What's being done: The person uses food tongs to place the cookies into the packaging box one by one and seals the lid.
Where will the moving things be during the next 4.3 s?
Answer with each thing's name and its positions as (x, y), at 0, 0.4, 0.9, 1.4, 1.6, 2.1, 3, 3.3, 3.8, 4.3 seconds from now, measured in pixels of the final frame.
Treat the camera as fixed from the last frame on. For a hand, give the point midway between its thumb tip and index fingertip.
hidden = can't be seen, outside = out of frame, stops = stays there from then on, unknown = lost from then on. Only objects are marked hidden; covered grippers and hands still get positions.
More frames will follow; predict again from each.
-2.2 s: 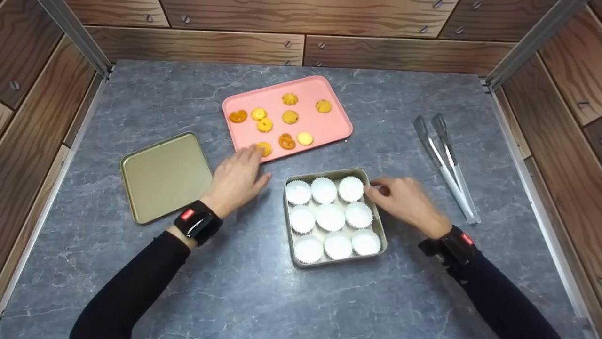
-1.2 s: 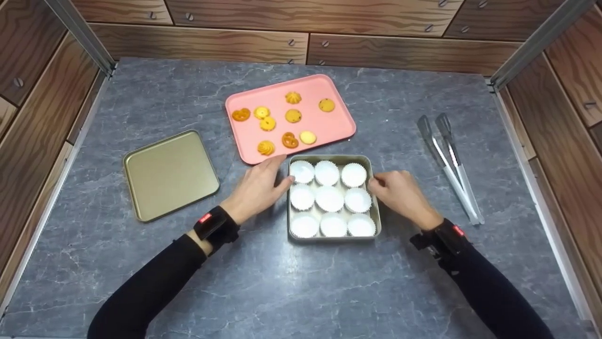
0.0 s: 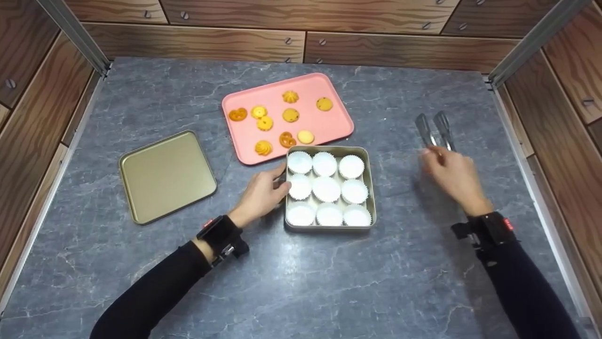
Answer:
metal food tongs: (450, 160) (452, 165) (447, 158) (407, 143) (381, 136) (340, 133) (341, 129) (345, 126) (338, 124) (338, 125)
brown pretzel-shaped cookie: (287, 139) (287, 139) (287, 139) (287, 139) (287, 139) (287, 139) (290, 128) (290, 120) stops
right hand: (430, 154) (456, 161) (449, 168) (412, 145) (386, 142) (343, 143) (346, 139) (351, 136) (341, 135) (342, 137)

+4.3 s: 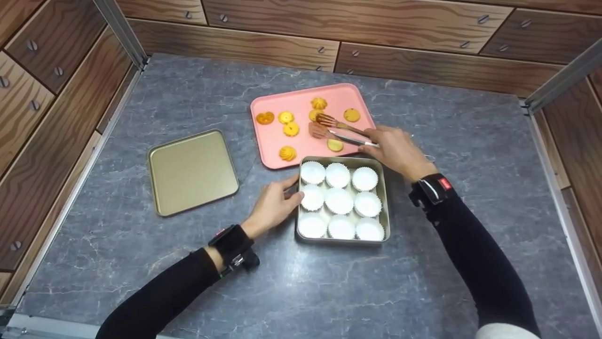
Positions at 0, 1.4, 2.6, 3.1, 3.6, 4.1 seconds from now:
metal food tongs: (368, 138) (375, 179) (383, 170) (389, 150) stops
brown pretzel-shaped cookie: (318, 127) (316, 169) (312, 176) stops
right hand: (367, 150) (375, 186) (381, 175) (390, 156) stops

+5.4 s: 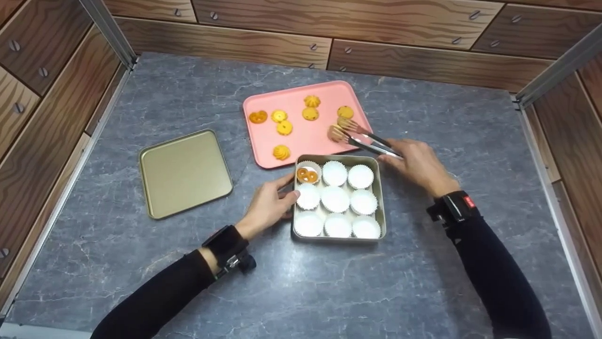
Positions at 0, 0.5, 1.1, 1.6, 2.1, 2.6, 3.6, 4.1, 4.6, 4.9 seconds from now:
metal food tongs: (390, 151) (398, 150) (406, 172) (404, 184) (398, 184) (394, 184) (403, 173) (408, 152) (397, 141) (393, 137)
pale yellow round cookie: (341, 125) (344, 127) (343, 146) (340, 166) (336, 170) (334, 171) (334, 176) stops
right hand: (388, 155) (397, 155) (405, 175) (403, 189) (397, 190) (393, 190) (403, 175) (407, 156) (398, 150) (395, 147)

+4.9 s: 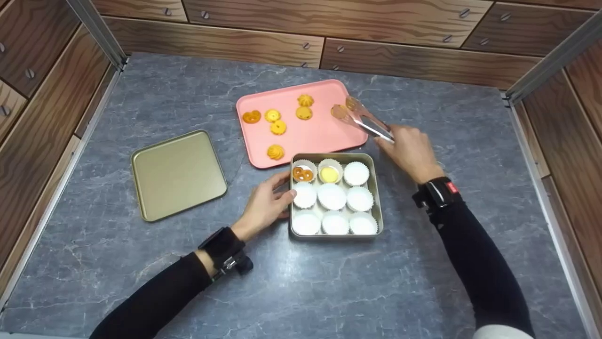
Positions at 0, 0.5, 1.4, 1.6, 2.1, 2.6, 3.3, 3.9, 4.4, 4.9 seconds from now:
metal food tongs: (387, 135) (382, 137) (378, 138) (378, 137) (382, 140) (384, 141) (393, 154) (417, 173) (428, 182) (426, 186)
round chocolate chip cookie: (339, 111) (339, 111) (337, 113) (336, 112) (339, 115) (339, 114) (341, 124) (356, 142) (361, 157) (359, 170)
right hand: (388, 145) (383, 148) (380, 149) (380, 148) (381, 148) (383, 147) (392, 160) (414, 178) (422, 187) (421, 192)

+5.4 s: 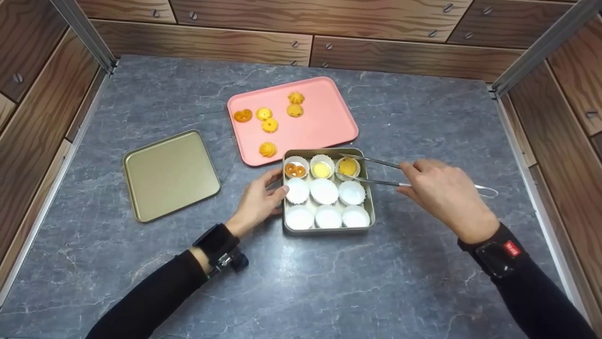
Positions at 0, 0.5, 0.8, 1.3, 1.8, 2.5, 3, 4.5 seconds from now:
metal food tongs: (407, 177) (408, 176) (404, 167) (387, 143) (362, 119) (347, 110) (337, 107) (364, 124)
golden ridged star cookie: (296, 98) (296, 98) (296, 98) (296, 98) (296, 98) (296, 98) (297, 96) (318, 104)
right hand: (406, 185) (404, 182) (400, 173) (388, 148) (364, 125) (353, 127) (343, 124) (368, 137)

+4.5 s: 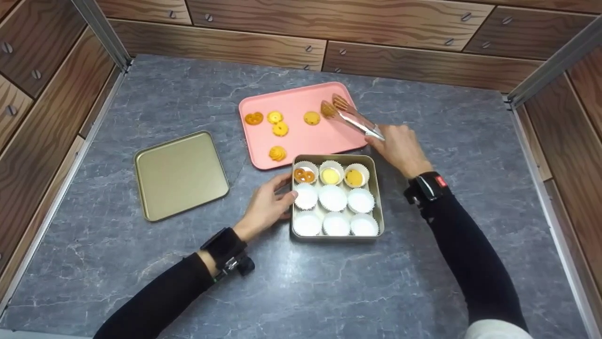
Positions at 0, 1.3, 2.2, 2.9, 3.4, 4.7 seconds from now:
metal food tongs: (375, 131) (392, 166) (381, 191) (376, 202) (374, 204) (380, 167)
golden ridged star cookie: (330, 109) (335, 134) (315, 171) (306, 192) stops
right hand: (379, 144) (393, 173) (385, 200) (380, 211) (377, 211) (388, 175)

